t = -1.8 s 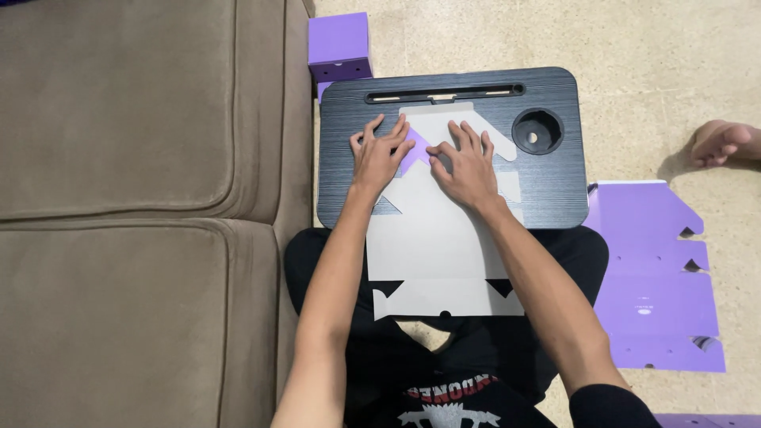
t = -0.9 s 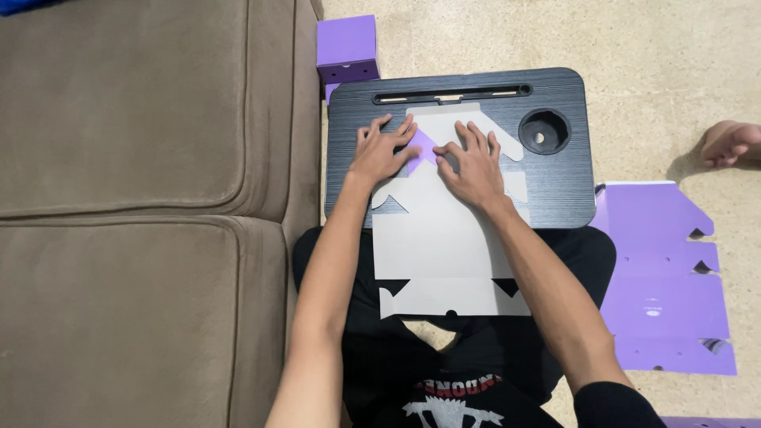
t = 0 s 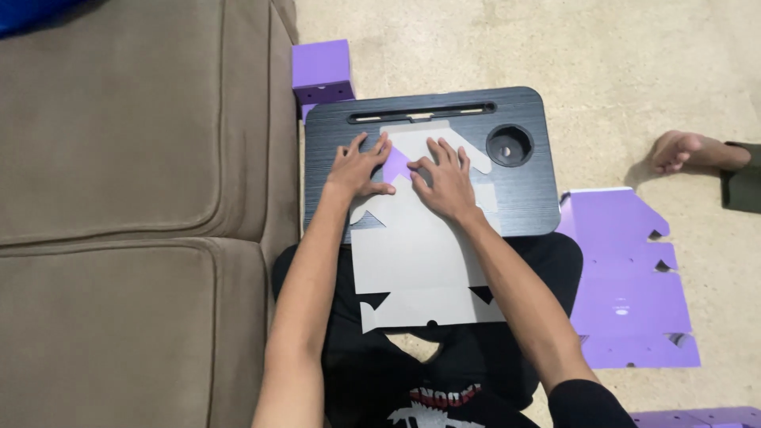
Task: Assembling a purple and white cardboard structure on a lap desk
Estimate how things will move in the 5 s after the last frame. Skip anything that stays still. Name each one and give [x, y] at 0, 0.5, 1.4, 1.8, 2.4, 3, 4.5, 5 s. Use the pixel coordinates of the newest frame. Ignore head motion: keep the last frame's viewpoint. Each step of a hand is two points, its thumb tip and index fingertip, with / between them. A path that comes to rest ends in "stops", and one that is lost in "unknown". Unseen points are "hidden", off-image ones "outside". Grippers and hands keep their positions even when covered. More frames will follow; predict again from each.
left hand: [395, 194]/[390, 145] [395, 172]/[390, 146] [397, 198]/[390, 144] [392, 155]/[389, 147] [399, 174]/[389, 144] [404, 190]/[389, 142] [362, 168]/[342, 132] [377, 167]/[356, 133]
right hand: [410, 176]/[409, 169] [410, 174]/[408, 167] [411, 174]/[409, 167] [410, 174]/[409, 167] [410, 175]/[409, 167] [411, 174]/[409, 167] [420, 170]/[426, 158] [441, 161]/[453, 132]

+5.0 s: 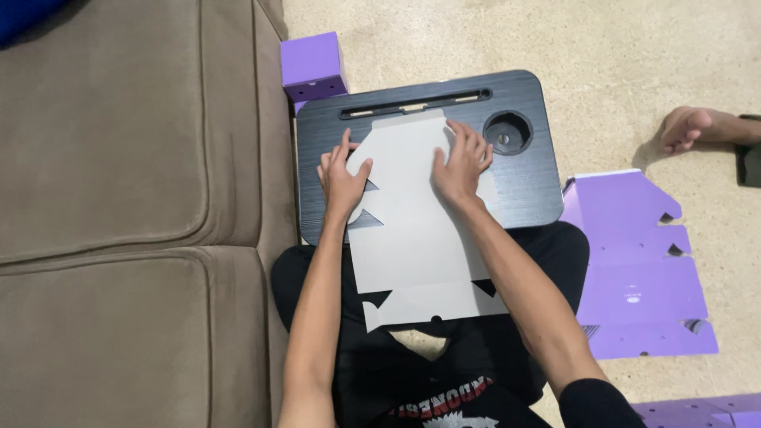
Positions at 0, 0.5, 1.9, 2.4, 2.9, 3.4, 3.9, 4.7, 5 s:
purple and white die-cut cardboard box blank: [421, 216] [418, 209] [419, 201] stops
left hand: [371, 164]/[348, 130] [356, 155]/[353, 135] [435, 197]/[435, 172] [440, 203]/[449, 184] [440, 205]/[442, 195] [436, 199]/[450, 178] [438, 201]/[452, 178] [433, 203]/[443, 184] [438, 201]/[444, 182]
right hand: [437, 154]/[448, 123] [454, 139]/[449, 113] [458, 171]/[445, 163] [411, 147]/[410, 144] [378, 154]/[383, 115] [422, 143]/[433, 96] [433, 144]/[420, 101] [367, 155]/[380, 99] [373, 155]/[402, 94]

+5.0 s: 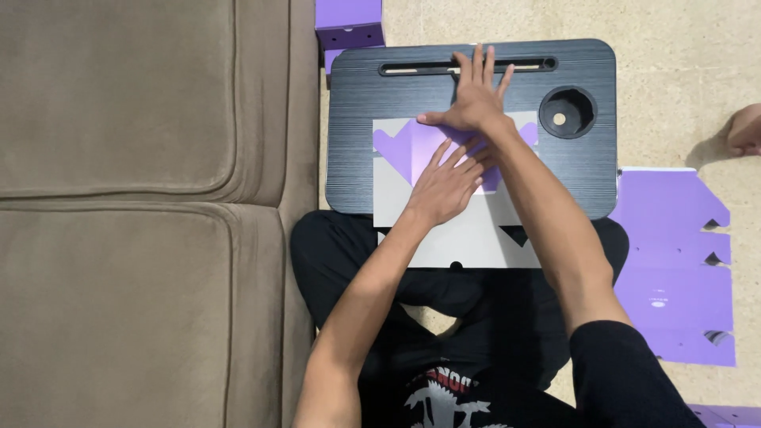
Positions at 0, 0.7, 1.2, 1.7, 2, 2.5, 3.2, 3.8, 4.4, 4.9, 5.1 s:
left hand: [480, 181]/[489, 160] [478, 177]/[499, 155] [477, 178]/[498, 156] [479, 180]/[493, 159] [469, 181]/[482, 166] [475, 179]/[484, 160] [477, 177]/[497, 155] [479, 178]/[498, 157] [480, 179]/[499, 159] [487, 185]/[499, 162] [494, 195]/[482, 141]
right hand: [415, 121]/[456, 53] [476, 118]/[516, 65] [494, 119]/[509, 72] [450, 99]/[485, 60] [411, 116]/[446, 66] [416, 116]/[451, 66] [482, 116]/[529, 65] [489, 115]/[529, 71] [494, 180]/[522, 126] [491, 187]/[528, 119] [491, 189]/[533, 116]

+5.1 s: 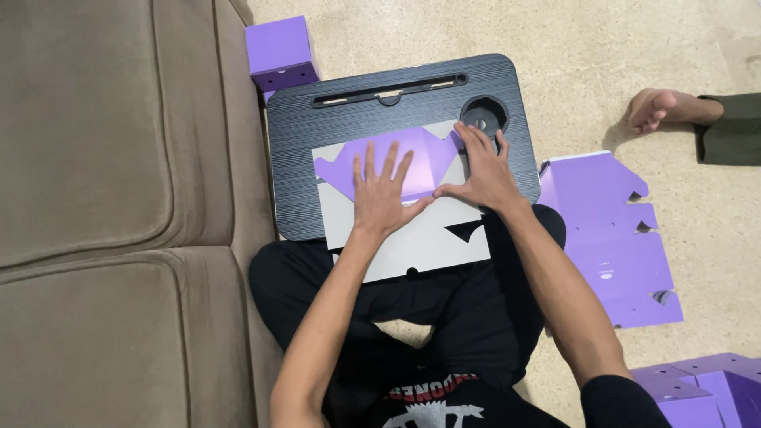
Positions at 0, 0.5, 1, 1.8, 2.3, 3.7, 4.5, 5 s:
left hand: [434, 201]/[414, 154] [421, 203]/[398, 141] [422, 173]/[397, 137] [429, 184]/[428, 154] [430, 190]/[432, 165] [431, 192]/[431, 166] [407, 176]/[407, 154] [420, 179]/[408, 157]
right hand: [431, 196]/[455, 125] [431, 198]/[458, 123] [432, 196]/[467, 116] [436, 184]/[457, 128] [472, 151]/[470, 128] [472, 159]/[474, 121] [422, 170]/[414, 156] [428, 152]/[446, 117]

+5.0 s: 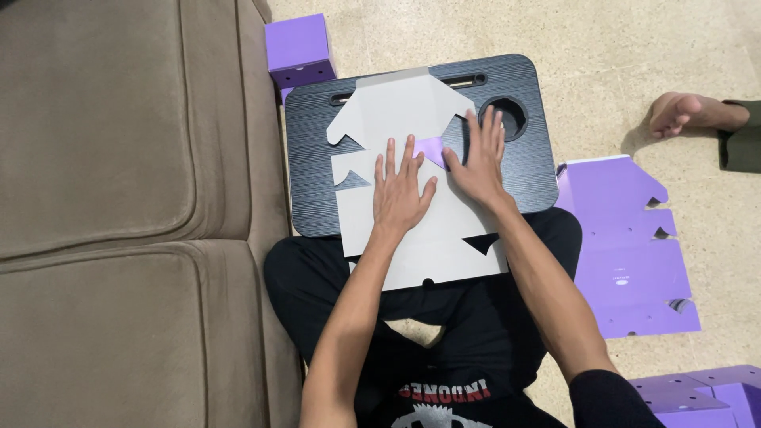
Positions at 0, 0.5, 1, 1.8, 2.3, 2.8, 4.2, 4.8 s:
right hand: [444, 151]/[463, 116] [434, 138]/[478, 100] [440, 134]/[481, 98] [439, 138]/[476, 101] [440, 148]/[471, 103] [443, 169]/[475, 117] [440, 169]/[471, 107] [439, 136]/[491, 99]

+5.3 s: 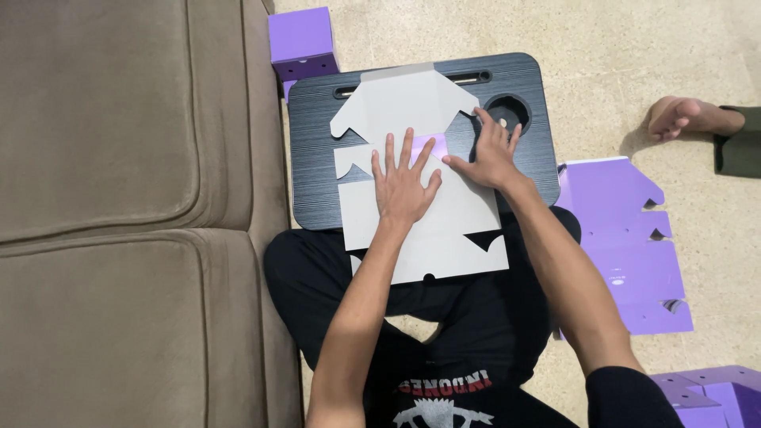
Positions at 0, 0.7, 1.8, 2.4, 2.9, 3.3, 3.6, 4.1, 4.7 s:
right hand: [443, 160]/[477, 106] [446, 162]/[482, 103] [448, 166]/[477, 106] [446, 128]/[493, 96] [443, 147]/[486, 100] [447, 167]/[478, 105] [451, 122]/[490, 96] [445, 152]/[482, 100] [445, 177]/[475, 109]

